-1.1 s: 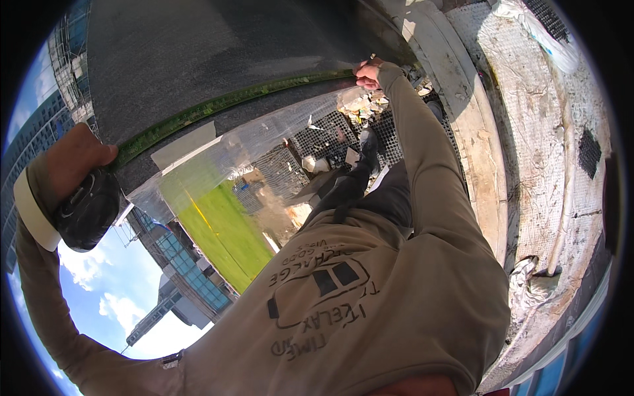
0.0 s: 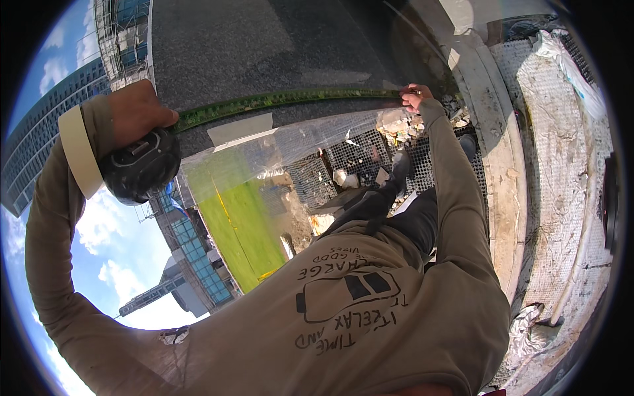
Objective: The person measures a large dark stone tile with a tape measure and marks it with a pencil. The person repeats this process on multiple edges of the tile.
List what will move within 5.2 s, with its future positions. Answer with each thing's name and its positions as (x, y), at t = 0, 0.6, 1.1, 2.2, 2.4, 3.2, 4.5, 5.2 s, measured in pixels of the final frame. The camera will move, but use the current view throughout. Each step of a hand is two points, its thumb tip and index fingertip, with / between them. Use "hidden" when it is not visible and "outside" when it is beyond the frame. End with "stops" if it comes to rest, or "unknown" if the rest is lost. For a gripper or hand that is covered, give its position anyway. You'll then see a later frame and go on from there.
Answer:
black pencil: (411, 92) (403, 68) (306, 107) (300, 110) (301, 110) (300, 110) (300, 111) (312, 103)
left hand: (160, 122)/(168, 120) (172, 120)/(157, 126) (163, 125)/(156, 124) (152, 127)/(166, 119) (153, 127)/(168, 118) (152, 127)/(165, 116) (149, 131)/(160, 122) (151, 133)/(164, 118)
right hand: (401, 95)/(399, 92) (386, 49)/(382, 45) (255, 115)/(244, 116) (247, 124)/(237, 120) (247, 125)/(238, 122) (250, 125)/(239, 124) (249, 126)/(240, 127) (263, 115)/(250, 121)

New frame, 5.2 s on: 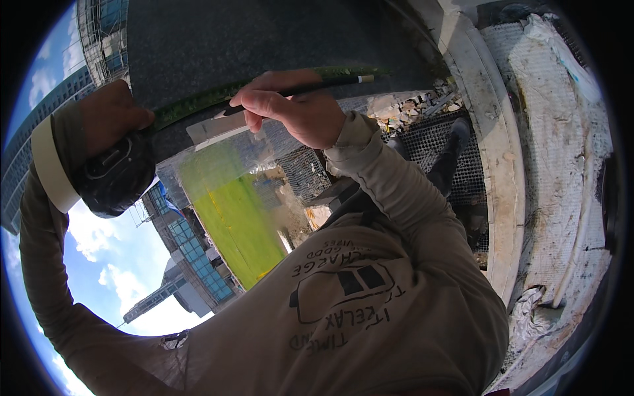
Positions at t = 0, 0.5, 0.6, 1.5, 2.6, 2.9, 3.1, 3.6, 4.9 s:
black tape measure with green blade: (115, 174) (115, 172) (114, 172) (111, 172) (116, 172) (134, 168) (153, 155) (183, 138) (212, 228)
black pencil: (297, 90) (287, 97) (287, 97) (284, 99) (391, 108) (379, 113) (371, 126) (352, 149) (290, 190)
left hand: (132, 137)/(144, 120) (132, 132)/(143, 115) (131, 133)/(143, 115) (131, 136)/(139, 113) (128, 129)/(137, 112) (144, 119)/(149, 101) (154, 105)/(151, 94) (162, 84)/(154, 93) (178, 211)/(195, 204)
right hand: (244, 107)/(232, 114) (230, 115)/(219, 112) (230, 116)/(220, 113) (229, 120)/(222, 119) (325, 104)/(310, 108) (340, 107)/(322, 117) (340, 121)/(322, 128) (327, 143)/(306, 132) (258, 169)/(240, 159)

